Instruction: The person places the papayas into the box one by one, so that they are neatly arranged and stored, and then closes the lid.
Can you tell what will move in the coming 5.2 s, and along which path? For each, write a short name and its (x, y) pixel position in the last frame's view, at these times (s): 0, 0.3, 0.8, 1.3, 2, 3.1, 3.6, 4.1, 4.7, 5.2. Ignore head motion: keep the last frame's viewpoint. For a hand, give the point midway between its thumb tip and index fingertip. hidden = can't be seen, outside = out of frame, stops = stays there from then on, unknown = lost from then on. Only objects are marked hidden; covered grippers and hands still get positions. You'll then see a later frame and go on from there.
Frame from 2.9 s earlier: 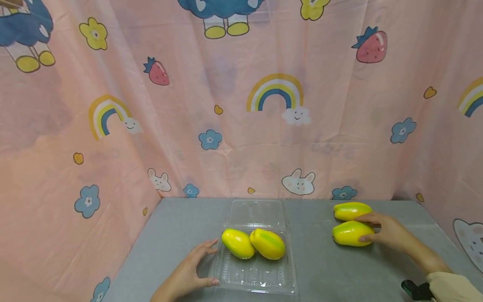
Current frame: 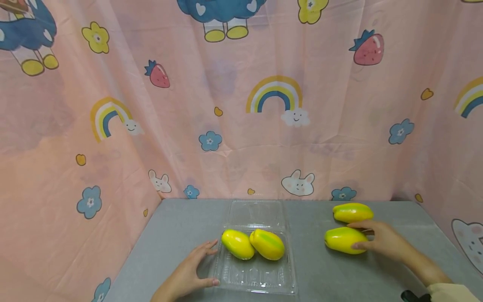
yellow papaya: (346, 240) (343, 241) (338, 244) (330, 244) (316, 244) (283, 255) (270, 259) (259, 260) (245, 265) (238, 265)
right hand: (353, 236) (351, 238) (346, 240) (339, 240) (326, 240) (294, 249) (282, 253) (271, 256) (256, 260) (250, 262)

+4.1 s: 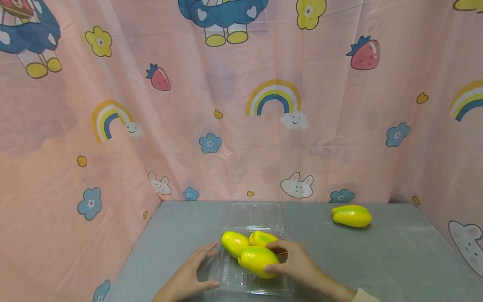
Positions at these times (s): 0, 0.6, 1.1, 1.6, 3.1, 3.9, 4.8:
yellow papaya: (259, 262) (244, 266) (237, 267) (234, 269) stops
right hand: (270, 257) (255, 261) (249, 263) (246, 265) (244, 268) (247, 266) (283, 248)

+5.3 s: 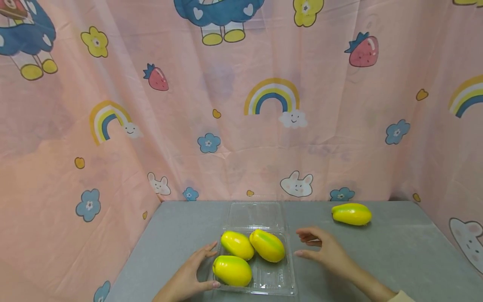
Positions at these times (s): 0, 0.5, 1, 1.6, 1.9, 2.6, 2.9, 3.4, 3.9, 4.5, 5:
yellow papaya: (352, 214) (352, 214) (352, 214) (350, 213) (351, 214) (351, 214) (352, 214) (352, 214) (353, 216) (347, 222) (336, 226)
right hand: (301, 239) (330, 222) (343, 210) (352, 203) (355, 205) (358, 206) (360, 206) (361, 207) (362, 209) (357, 216) (345, 221)

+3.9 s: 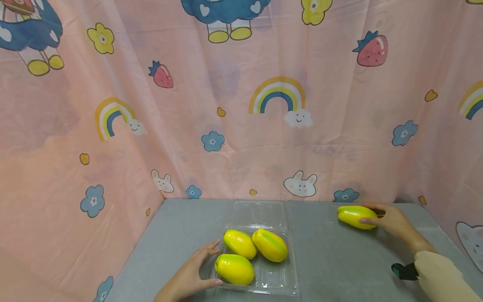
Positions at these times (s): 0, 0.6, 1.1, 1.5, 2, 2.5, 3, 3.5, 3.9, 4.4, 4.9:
yellow papaya: (358, 217) (352, 223) (340, 227) (334, 230) (327, 235) (320, 237) (310, 238) (301, 242) (294, 246) (285, 250) (277, 255)
right hand: (367, 210) (361, 217) (349, 222) (342, 225) (336, 229) (329, 231) (320, 233) (311, 236) (304, 240) (294, 243) (286, 248)

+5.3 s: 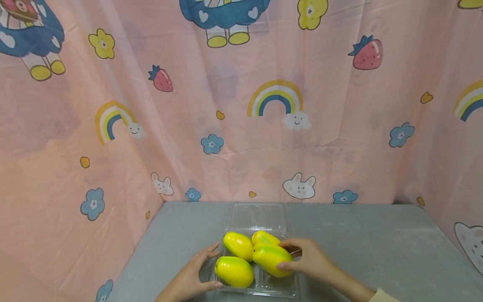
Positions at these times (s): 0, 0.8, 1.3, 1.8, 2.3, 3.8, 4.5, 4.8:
yellow papaya: (272, 260) (270, 268) (269, 271) stops
left hand: (229, 265) (229, 265) (229, 265) (229, 265) (230, 264) (230, 264) (221, 243) (222, 233)
right hand: (283, 253) (279, 263) (276, 264) (274, 268) (275, 273) (279, 261) (292, 226) (294, 218)

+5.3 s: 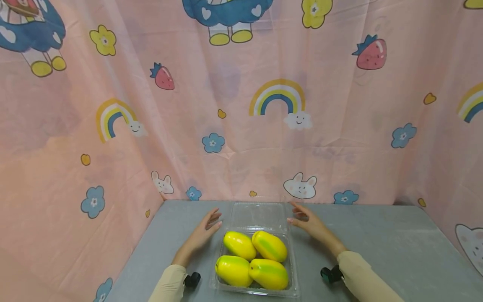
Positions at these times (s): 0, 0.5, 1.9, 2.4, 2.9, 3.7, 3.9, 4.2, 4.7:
clear plastic box with hinged lid: (257, 257) (257, 257) (257, 255) (257, 252) (256, 249) (256, 247) (256, 247) (256, 249) (255, 251)
left hand: (227, 215) (232, 211) (234, 211) (234, 208) (231, 203) (226, 203) (224, 205) (223, 209) (220, 218)
right hand: (296, 209) (294, 209) (294, 212) (294, 209) (294, 205) (296, 204) (297, 205) (298, 208) (302, 220)

